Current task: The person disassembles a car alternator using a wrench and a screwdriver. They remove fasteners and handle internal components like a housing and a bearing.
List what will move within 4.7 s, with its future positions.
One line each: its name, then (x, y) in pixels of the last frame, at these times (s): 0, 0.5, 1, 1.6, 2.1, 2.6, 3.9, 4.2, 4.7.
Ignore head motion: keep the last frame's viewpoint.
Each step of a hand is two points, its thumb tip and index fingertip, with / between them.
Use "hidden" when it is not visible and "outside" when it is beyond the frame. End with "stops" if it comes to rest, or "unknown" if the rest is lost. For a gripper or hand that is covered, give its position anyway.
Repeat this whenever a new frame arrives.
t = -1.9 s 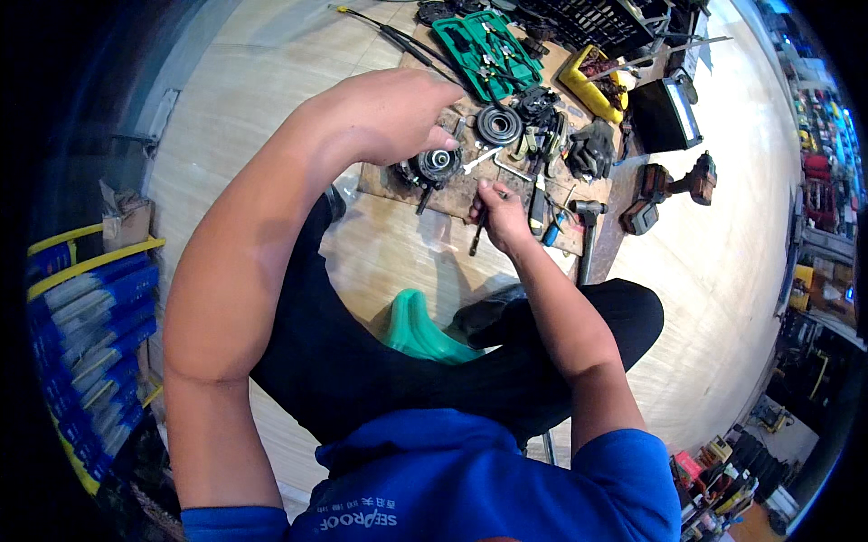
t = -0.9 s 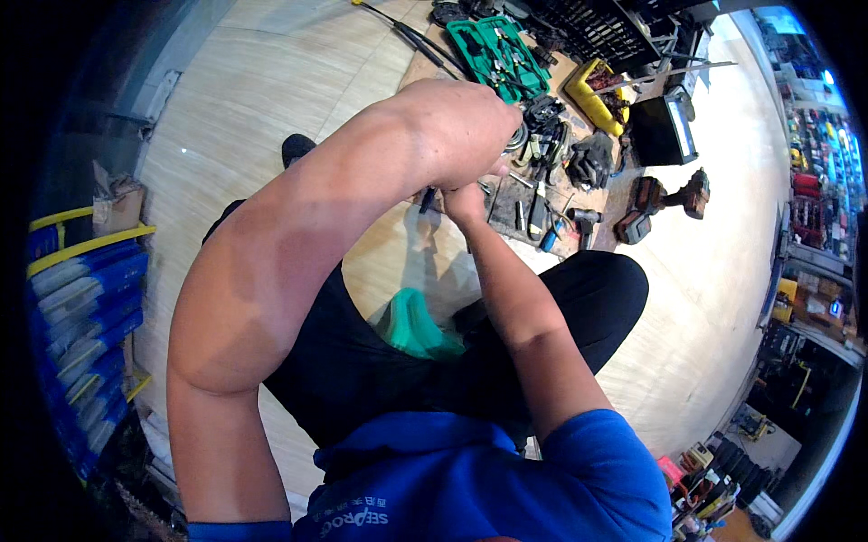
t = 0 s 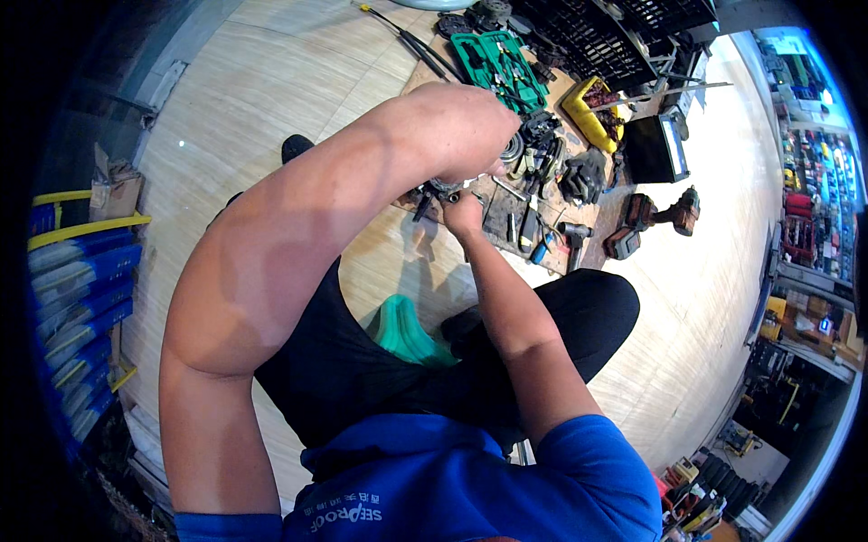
L-shaped metal socket wrench: (454, 201) (473, 236) (470, 253) (464, 245) (446, 259) (425, 235) (377, 211) (383, 211) (374, 220)
left hand: (490, 163)/(482, 143) (490, 174)/(496, 140) (485, 168)/(477, 141) (467, 165)/(471, 130) (489, 165)/(491, 130) (479, 159)/(487, 123) (428, 183)/(433, 133) (433, 192)/(448, 136) (426, 188)/(446, 141)
right hand: (443, 200)/(452, 195) (456, 207)/(458, 212) (464, 220)/(465, 230) (467, 215)/(468, 219) (438, 234)/(437, 235) (435, 198)/(425, 207) (412, 189)/(393, 189) (415, 191)/(399, 180) (414, 190)/(396, 188)

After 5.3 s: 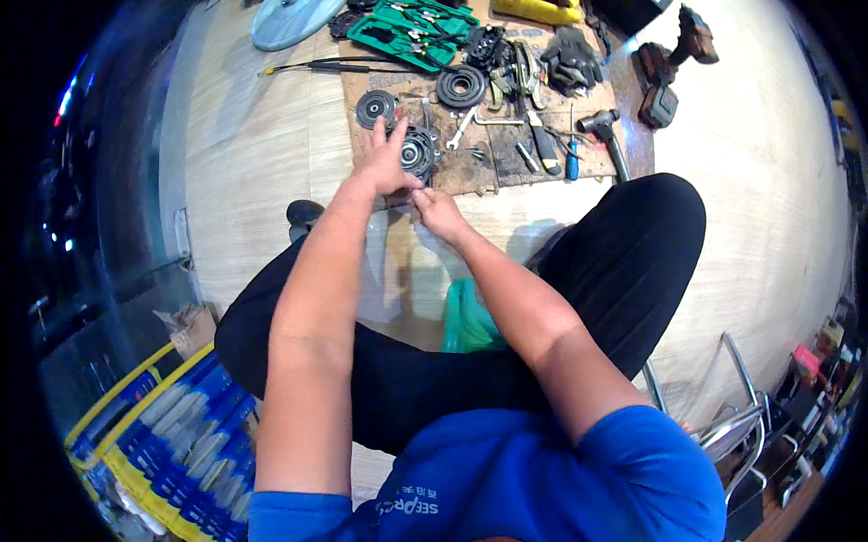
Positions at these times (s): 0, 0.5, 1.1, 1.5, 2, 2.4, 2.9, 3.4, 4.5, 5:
L-shaped metal socket wrench: (419, 210) (459, 169) (438, 197) (436, 196) (428, 206) (417, 209) (416, 205) (426, 212) (414, 206) (413, 211)
left hand: (410, 177)/(400, 116) (334, 160)/(311, 86) (352, 172)/(348, 120) (358, 173)/(355, 119) (360, 175)/(357, 122) (359, 175)/(357, 120) (358, 174)/(357, 120) (359, 172)/(356, 117) (368, 164)/(364, 107) (361, 162)/(357, 108)
right hand: (412, 191)/(415, 206) (449, 179)/(462, 170) (427, 197)/(436, 200) (423, 191)/(433, 196) (417, 200)/(422, 204) (415, 217)/(412, 208) (416, 217)/(409, 194) (430, 220)/(406, 204) (424, 215)/(422, 207) (413, 221)/(414, 209)

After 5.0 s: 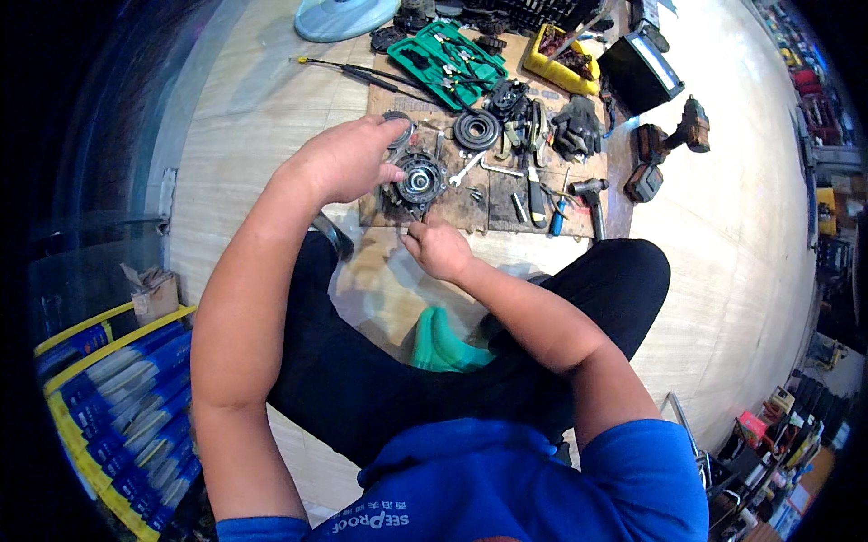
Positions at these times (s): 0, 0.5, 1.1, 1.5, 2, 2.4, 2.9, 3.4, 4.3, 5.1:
right hand: (410, 243)/(412, 232) (414, 238)/(406, 223) (408, 231)/(413, 229) (418, 237)/(416, 228) (413, 243)/(413, 222) (434, 245)/(411, 222) (412, 221)/(413, 230) (421, 238)/(412, 227) (420, 230)/(409, 216) (411, 233)/(412, 231)

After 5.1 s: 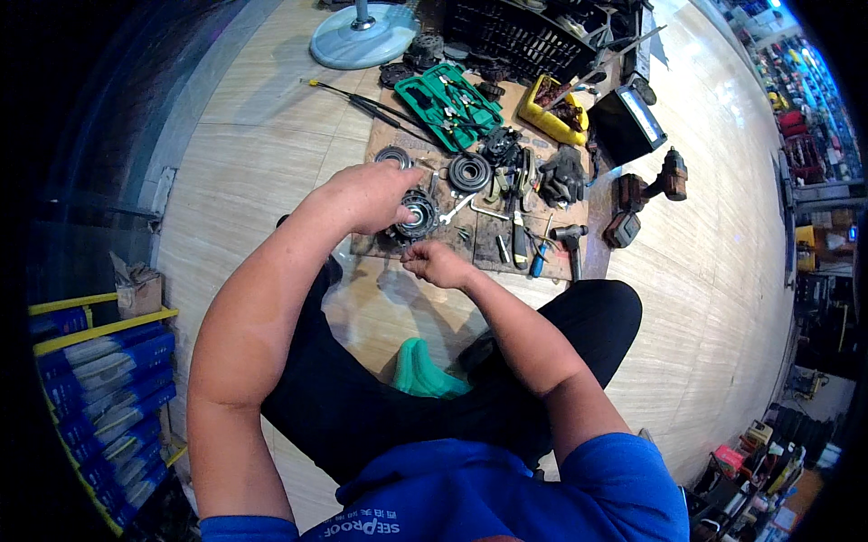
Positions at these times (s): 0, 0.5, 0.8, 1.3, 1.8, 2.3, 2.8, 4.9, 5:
left hand: (406, 217)/(416, 173) (404, 218)/(415, 175) (405, 218)/(416, 175) (404, 218)/(414, 176) (400, 218)/(406, 181) (397, 224)/(409, 179) (402, 218)/(408, 182) (568, 442)/(575, 411) (587, 445)/(585, 406)
right hand: (403, 265)/(403, 263) (404, 258)/(407, 260) (405, 272)/(408, 262) (413, 272)/(407, 244) (415, 259)/(406, 248) (409, 264)/(412, 260) (407, 277)/(406, 259) stops

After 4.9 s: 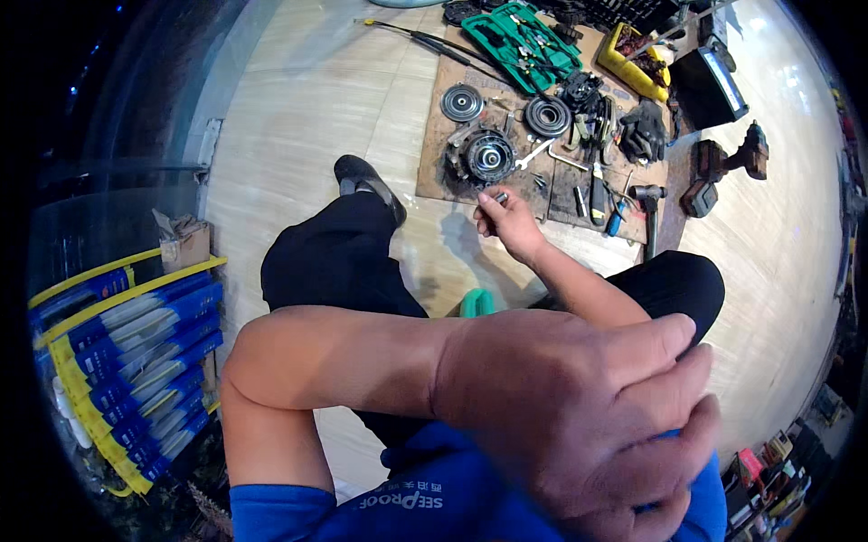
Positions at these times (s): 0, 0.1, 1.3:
left hand: (664, 456)/(688, 427) (683, 462)/(700, 422) (489, 147)/(499, 97)
right hand: (482, 193)/(481, 200) (483, 194)/(481, 201) (492, 217)/(487, 188)

